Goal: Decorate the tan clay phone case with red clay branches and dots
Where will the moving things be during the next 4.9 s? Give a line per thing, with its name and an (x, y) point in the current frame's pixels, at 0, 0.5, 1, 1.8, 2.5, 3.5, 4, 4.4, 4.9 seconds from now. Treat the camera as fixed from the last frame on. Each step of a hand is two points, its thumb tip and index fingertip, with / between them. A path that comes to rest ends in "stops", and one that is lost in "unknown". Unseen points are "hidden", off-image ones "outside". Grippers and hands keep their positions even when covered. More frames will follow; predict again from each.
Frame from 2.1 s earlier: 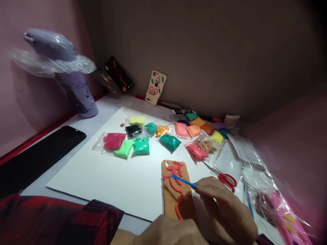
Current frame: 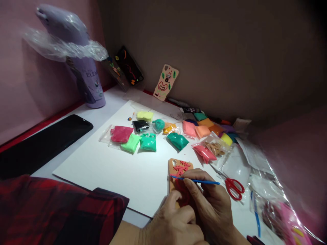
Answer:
left hand: (202, 220)/(206, 220) (198, 218)/(207, 211) (201, 236)/(195, 244) (198, 225)/(203, 225) (194, 229)/(198, 232) (190, 212)/(209, 205) (194, 219)/(209, 215) (200, 231)/(205, 213) (201, 228)/(203, 215)

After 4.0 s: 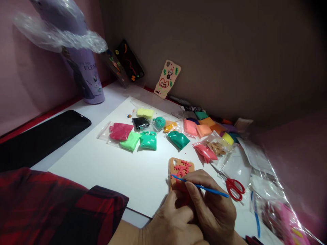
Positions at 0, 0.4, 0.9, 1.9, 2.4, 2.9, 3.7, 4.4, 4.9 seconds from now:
left hand: (194, 219)/(209, 215) (199, 231)/(205, 213) (201, 228)/(203, 215) (210, 235)/(199, 233) (209, 235)/(201, 230) (209, 239)/(199, 236) (209, 239)/(203, 232) (206, 237)/(204, 226) (209, 233)/(201, 232)

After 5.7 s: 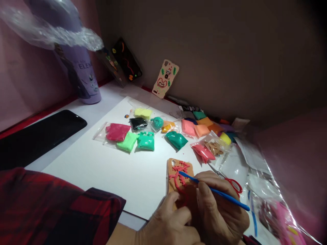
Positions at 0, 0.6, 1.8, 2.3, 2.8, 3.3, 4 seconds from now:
blue sculpting tool: (212, 190) (250, 210) (215, 189) stops
tan clay phone case with red branches: (181, 186) (183, 194) (193, 200) (193, 201) (196, 205) (196, 207) (193, 204)
left hand: (204, 232)/(194, 241) outside outside outside outside outside outside
right hand: (202, 185)/(201, 184) (240, 204)/(238, 198) outside unknown

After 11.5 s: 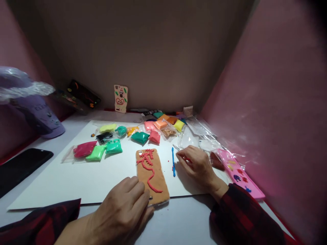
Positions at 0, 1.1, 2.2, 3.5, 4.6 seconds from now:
tan clay phone case with red branches: (152, 175) (140, 155) (141, 175) (143, 170) (141, 172)
left hand: (150, 203)/(149, 209) (129, 168)/(132, 162) (144, 214)/(133, 211) (143, 198)/(146, 209) (141, 211)/(142, 219)
right hand: (182, 157)/(179, 159) (162, 163)/(160, 163) (169, 147)/(163, 147) (159, 190)/(159, 199) (152, 198)/(152, 206)

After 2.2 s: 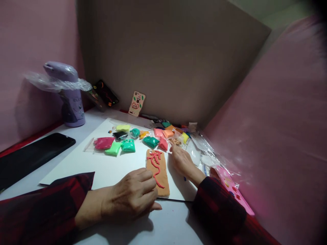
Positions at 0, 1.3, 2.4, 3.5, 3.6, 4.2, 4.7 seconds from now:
tan clay phone case with red branches: (157, 172) (161, 169) (159, 170) (159, 171) (160, 176) (161, 179) (162, 178)
left hand: (161, 205)/(149, 202) (161, 191)/(162, 200) (162, 199)/(158, 208) (149, 193)/(151, 203) (149, 195)/(151, 206) (154, 198)/(153, 209) (155, 198)/(153, 212)
right hand: (176, 154)/(171, 154) (174, 187)/(172, 195) (168, 192)/(167, 199) (184, 164)/(185, 170) (183, 165)/(183, 170) (182, 165)/(182, 169) (191, 165)/(191, 170)

